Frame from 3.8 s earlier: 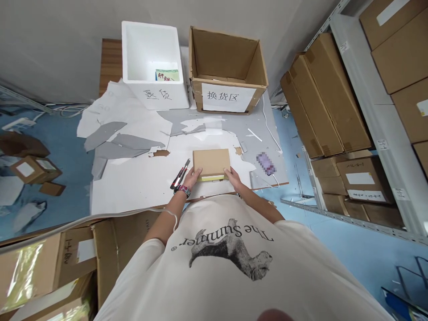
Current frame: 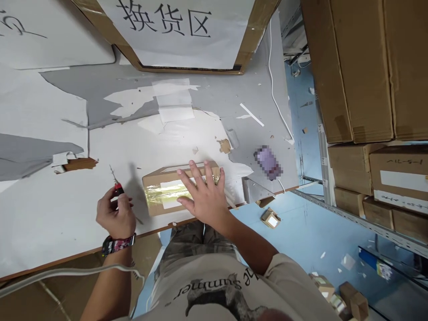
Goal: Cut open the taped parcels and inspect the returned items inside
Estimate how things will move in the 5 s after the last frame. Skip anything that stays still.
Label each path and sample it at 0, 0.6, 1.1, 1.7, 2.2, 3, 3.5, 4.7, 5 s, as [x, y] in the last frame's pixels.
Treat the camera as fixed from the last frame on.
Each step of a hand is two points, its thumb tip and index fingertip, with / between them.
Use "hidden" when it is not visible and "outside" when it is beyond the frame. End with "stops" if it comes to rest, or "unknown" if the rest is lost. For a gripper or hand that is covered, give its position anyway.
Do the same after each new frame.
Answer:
small taped cardboard parcel: [181, 187] [190, 185] [174, 181] [165, 185] [171, 184] [176, 182] [176, 182] [183, 175] [182, 173]
red and black utility knife: [117, 187] [148, 192] [162, 186] [185, 177] [157, 185] [204, 176] [227, 174] [251, 174] [237, 172]
left hand: [124, 195]/[116, 187] [158, 192]/[154, 181] unknown
right hand: [177, 202]/[176, 171] [201, 185]/[213, 163] [190, 182]/[205, 160] [181, 187]/[184, 179] [163, 192]/[166, 184] [212, 181]/[210, 174] [233, 179]/[231, 172] [252, 180]/[251, 175] [233, 170]/[231, 170]

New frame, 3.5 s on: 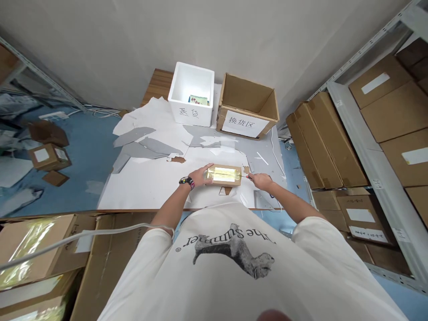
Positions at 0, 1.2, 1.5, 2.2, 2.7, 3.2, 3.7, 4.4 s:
red and black utility knife: [249, 177] [261, 182] [255, 177] [247, 176] [240, 179] [253, 179] [243, 169] [240, 166]
left hand: [213, 182]/[213, 164] [230, 172]/[230, 164] [232, 173]/[233, 165] [230, 173]/[233, 166] [230, 171]/[234, 165] [230, 171]/[233, 166] [231, 182]/[234, 178] [231, 184]/[234, 177]
right hand: [253, 180]/[250, 178] [262, 186]/[261, 186] [253, 175]/[250, 178] [249, 180]/[245, 176] [244, 184]/[243, 178] [254, 184]/[254, 179] [239, 170]/[241, 168] [234, 174]/[237, 172]

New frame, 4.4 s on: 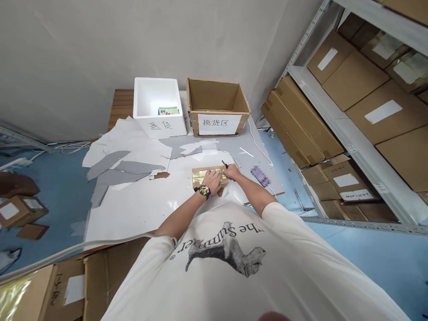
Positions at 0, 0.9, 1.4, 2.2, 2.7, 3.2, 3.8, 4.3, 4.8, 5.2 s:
red and black utility knife: [226, 166] [233, 177] [243, 181] [176, 183] [180, 185] [177, 187] [179, 191] [183, 192] [173, 208] [173, 204]
left hand: [221, 186]/[222, 177] [221, 188]/[223, 178] [220, 186]/[223, 176] [178, 186]/[176, 180] [184, 188]/[187, 183] [183, 188]/[188, 183] [186, 191]/[189, 185] [192, 189]/[194, 185] [178, 204]/[181, 196] [179, 204]/[180, 196]
right hand: [221, 175]/[224, 172] [232, 182]/[238, 182] [235, 183]/[241, 183] [199, 187]/[199, 178] [203, 182]/[201, 181] [204, 182]/[204, 181] [205, 181]/[205, 180] [206, 179]/[207, 179] [209, 176]/[205, 173] [208, 177]/[203, 169]

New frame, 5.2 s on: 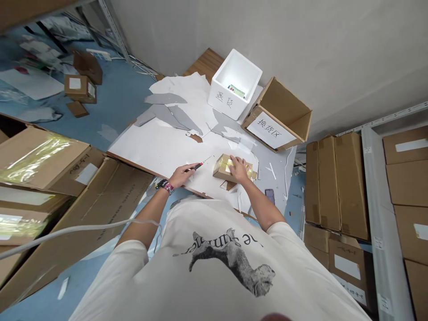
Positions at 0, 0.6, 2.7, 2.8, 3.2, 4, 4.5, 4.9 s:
red and black utility knife: [196, 167] [199, 168] [198, 156] stops
right hand: [229, 166]/[230, 156] [228, 167]/[224, 159] [249, 171]/[243, 170] [245, 172]/[240, 172] [235, 172]/[236, 168] [224, 179]/[226, 172] [240, 175]/[235, 170] [242, 171]/[239, 167]

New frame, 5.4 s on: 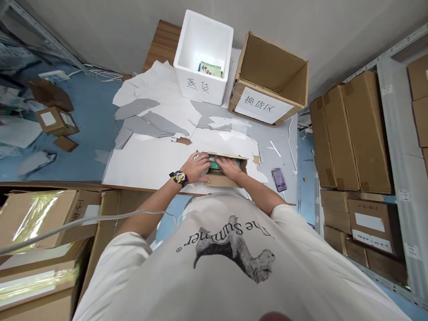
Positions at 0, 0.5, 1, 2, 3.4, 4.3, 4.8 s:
small taped cardboard parcel: [222, 169] [221, 169] [221, 169] [221, 164] [226, 139] stops
green and white product box: [218, 164] [220, 164] [223, 164] [219, 160] [229, 173] [228, 179] [230, 176]
left hand: [209, 181]/[211, 169] [207, 182]/[208, 169] [208, 179]/[207, 169] [208, 177]/[206, 166] [228, 181]/[227, 166] stops
right hand: [220, 165]/[215, 160] [217, 167]/[210, 157] [214, 166]/[208, 163] [219, 167]/[217, 158] [230, 181]/[229, 161] [233, 183]/[222, 174] [237, 176]/[226, 166]

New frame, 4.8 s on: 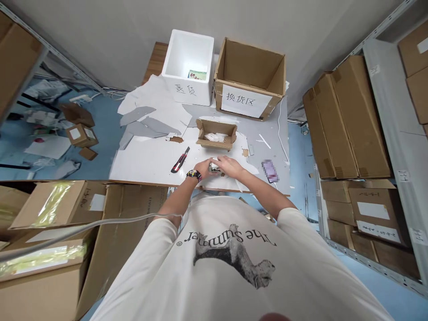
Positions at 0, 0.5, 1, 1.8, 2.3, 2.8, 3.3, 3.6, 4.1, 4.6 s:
light blue thermos bottle: hidden [215, 165] [216, 162] [201, 143] [188, 142] [202, 134] [216, 135] [215, 138] [219, 149] [224, 156]
left hand: [216, 174]/[214, 161] [214, 174]/[215, 160] [215, 171]/[218, 159] [190, 143]/[206, 152] [176, 146]/[195, 142] [188, 138]/[202, 136] [202, 143]/[211, 136] [209, 150]/[209, 137] [214, 163]/[210, 144] [214, 172]/[215, 159]
right hand: [221, 166]/[211, 158] [219, 167]/[219, 163] [215, 166]/[217, 160] [215, 124]/[215, 120] [182, 121]/[201, 107] [204, 115]/[204, 112] [219, 121]/[230, 107] [225, 124]/[232, 110] [223, 141]/[233, 130] [226, 155]/[235, 144]

